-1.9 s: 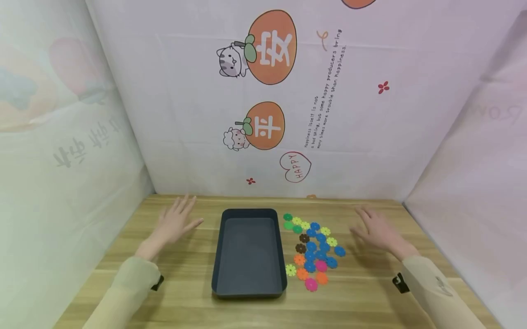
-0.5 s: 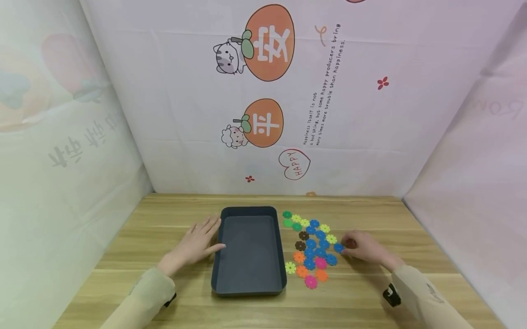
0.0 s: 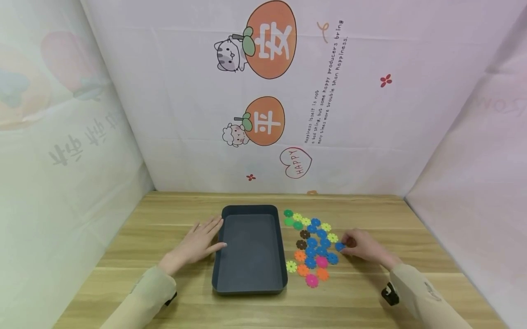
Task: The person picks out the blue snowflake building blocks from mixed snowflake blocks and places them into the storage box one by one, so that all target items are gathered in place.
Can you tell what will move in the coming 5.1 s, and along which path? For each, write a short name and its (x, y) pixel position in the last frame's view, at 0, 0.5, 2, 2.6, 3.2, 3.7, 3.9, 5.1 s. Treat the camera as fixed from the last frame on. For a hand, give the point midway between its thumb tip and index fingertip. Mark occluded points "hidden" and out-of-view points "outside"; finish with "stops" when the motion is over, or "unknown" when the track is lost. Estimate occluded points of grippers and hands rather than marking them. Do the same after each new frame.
blue snowflake block: (340, 246) (340, 246) (331, 241) (304, 236) (267, 243) (247, 256) (241, 263) (232, 276)
right hand: (346, 249) (347, 249) (338, 238) (313, 234) (277, 240) (256, 252) (250, 259) (240, 273)

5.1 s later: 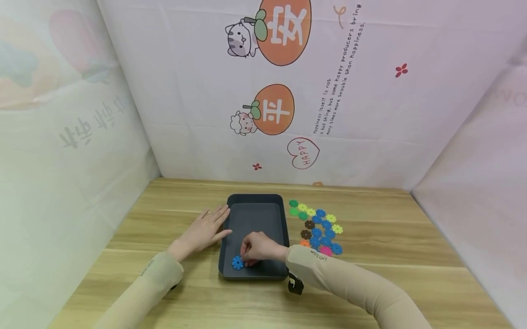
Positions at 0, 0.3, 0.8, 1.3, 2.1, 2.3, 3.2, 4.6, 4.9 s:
blue snowflake block: (337, 249) (337, 249) (337, 249) (337, 249) (337, 249) (337, 249) (336, 248) (334, 246) (327, 241)
right hand: (246, 260) (247, 260) (253, 252) (272, 238) (323, 235) (333, 239) (343, 251) (342, 245) (335, 238)

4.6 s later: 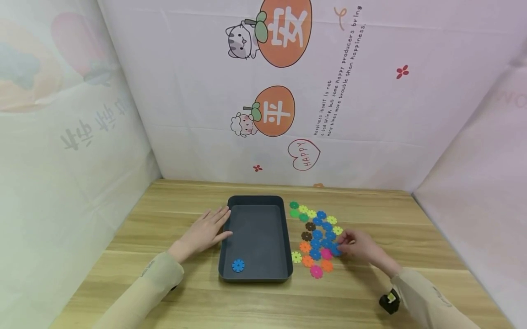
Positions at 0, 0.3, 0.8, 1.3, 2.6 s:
blue snowflake block: (335, 249) (328, 243) (307, 236) (285, 234) (244, 248)
right hand: (343, 248) (336, 241) (317, 232) (294, 230) (253, 244)

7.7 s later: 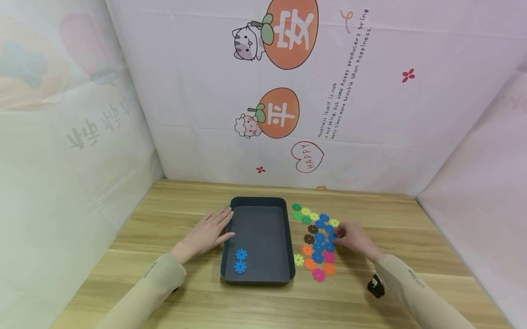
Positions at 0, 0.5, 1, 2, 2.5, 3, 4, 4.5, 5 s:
blue snowflake block: (333, 238) (333, 238) (336, 239) (282, 223) (256, 233) (243, 238) (241, 243) stops
right hand: (339, 240) (341, 240) (345, 236) (291, 221) (265, 230) (252, 236) (249, 240) (249, 240) (263, 228)

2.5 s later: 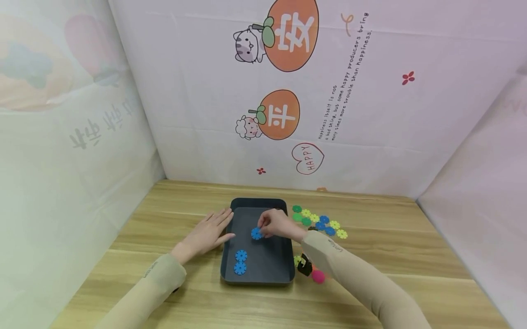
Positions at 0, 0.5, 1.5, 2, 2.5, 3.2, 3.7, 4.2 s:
blue snowflake block: (256, 234) (243, 239) (241, 244) stops
right hand: (265, 231) (252, 237) (249, 241) (250, 241) (263, 229) (313, 231) (333, 245) (334, 250)

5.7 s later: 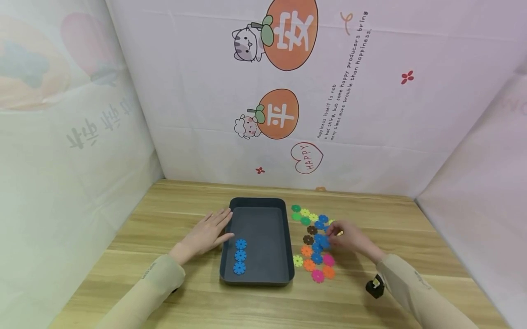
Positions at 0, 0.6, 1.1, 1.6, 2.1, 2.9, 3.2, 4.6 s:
blue snowflake block: (324, 241) (294, 224) (267, 225) (251, 229) (244, 230) (241, 232) stops
right hand: (333, 239) (302, 222) (275, 222) (258, 227) (252, 228) (249, 230) (249, 231) (321, 224)

